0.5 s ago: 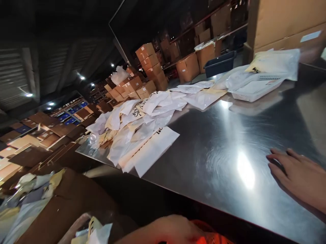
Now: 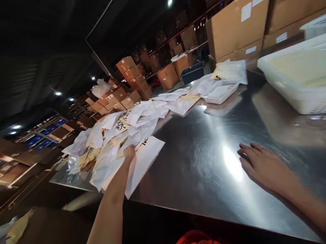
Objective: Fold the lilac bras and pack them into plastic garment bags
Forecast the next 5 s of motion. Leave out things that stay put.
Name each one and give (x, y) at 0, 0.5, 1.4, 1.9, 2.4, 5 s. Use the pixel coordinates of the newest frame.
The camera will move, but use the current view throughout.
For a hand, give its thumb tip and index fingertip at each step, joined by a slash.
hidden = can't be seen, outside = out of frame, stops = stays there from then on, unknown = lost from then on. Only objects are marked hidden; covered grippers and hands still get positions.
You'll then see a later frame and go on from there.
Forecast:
white and yellow plastic garment bag: (127, 139) (147, 148) (197, 170) (199, 175) (214, 184) (216, 164)
right hand: (241, 157)/(239, 153) (242, 155)/(239, 154) (246, 202)/(253, 207) (258, 216)/outside (295, 215)/outside unknown

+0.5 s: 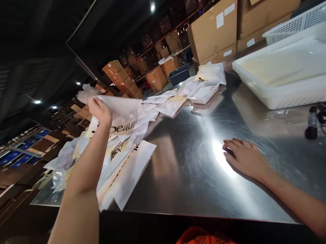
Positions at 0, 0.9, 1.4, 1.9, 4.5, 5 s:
white and yellow plastic garment bag: (135, 152) (185, 169) (184, 174) (197, 180) (197, 165) (180, 160)
right hand: (225, 151)/(224, 150) (231, 196)/(237, 199) (240, 208)/(262, 240) (269, 201)/(301, 204) unknown

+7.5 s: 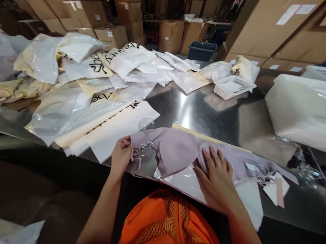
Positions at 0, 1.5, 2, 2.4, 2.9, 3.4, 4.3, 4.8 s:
white and yellow plastic garment bag: (199, 180) (199, 180) (199, 180) (199, 180) (199, 180) (199, 180) (206, 170) (203, 157)
lilac bra: (196, 152) (193, 155) (187, 154) (188, 150) (191, 157) (196, 157) hidden hidden
right hand: (199, 165)/(203, 150) (255, 193)/(263, 190) (293, 177)/(298, 178) outside (253, 159)/(253, 130) (194, 188)/(194, 173) unknown

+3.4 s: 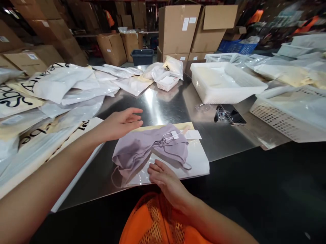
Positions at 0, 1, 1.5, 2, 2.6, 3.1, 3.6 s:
white and yellow plastic garment bag: (168, 157) (169, 151) (162, 143) (150, 144) (149, 153) (165, 146) (165, 146)
lilac bra: (150, 146) hidden hidden hidden (200, 193) hidden hidden
left hand: (144, 123)/(143, 113) (161, 183)/(163, 175) (175, 165)/(173, 168) (163, 161)/(161, 166) (159, 167)/(154, 174) (171, 161)/(166, 168) (135, 173)/(131, 191)

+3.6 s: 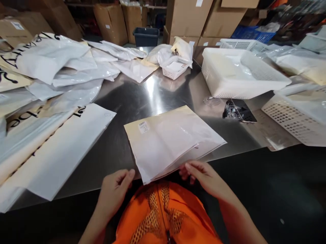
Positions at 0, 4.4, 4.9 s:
right hand: (181, 163)/(177, 170) (167, 114)/(173, 113) (170, 114)/(175, 114)

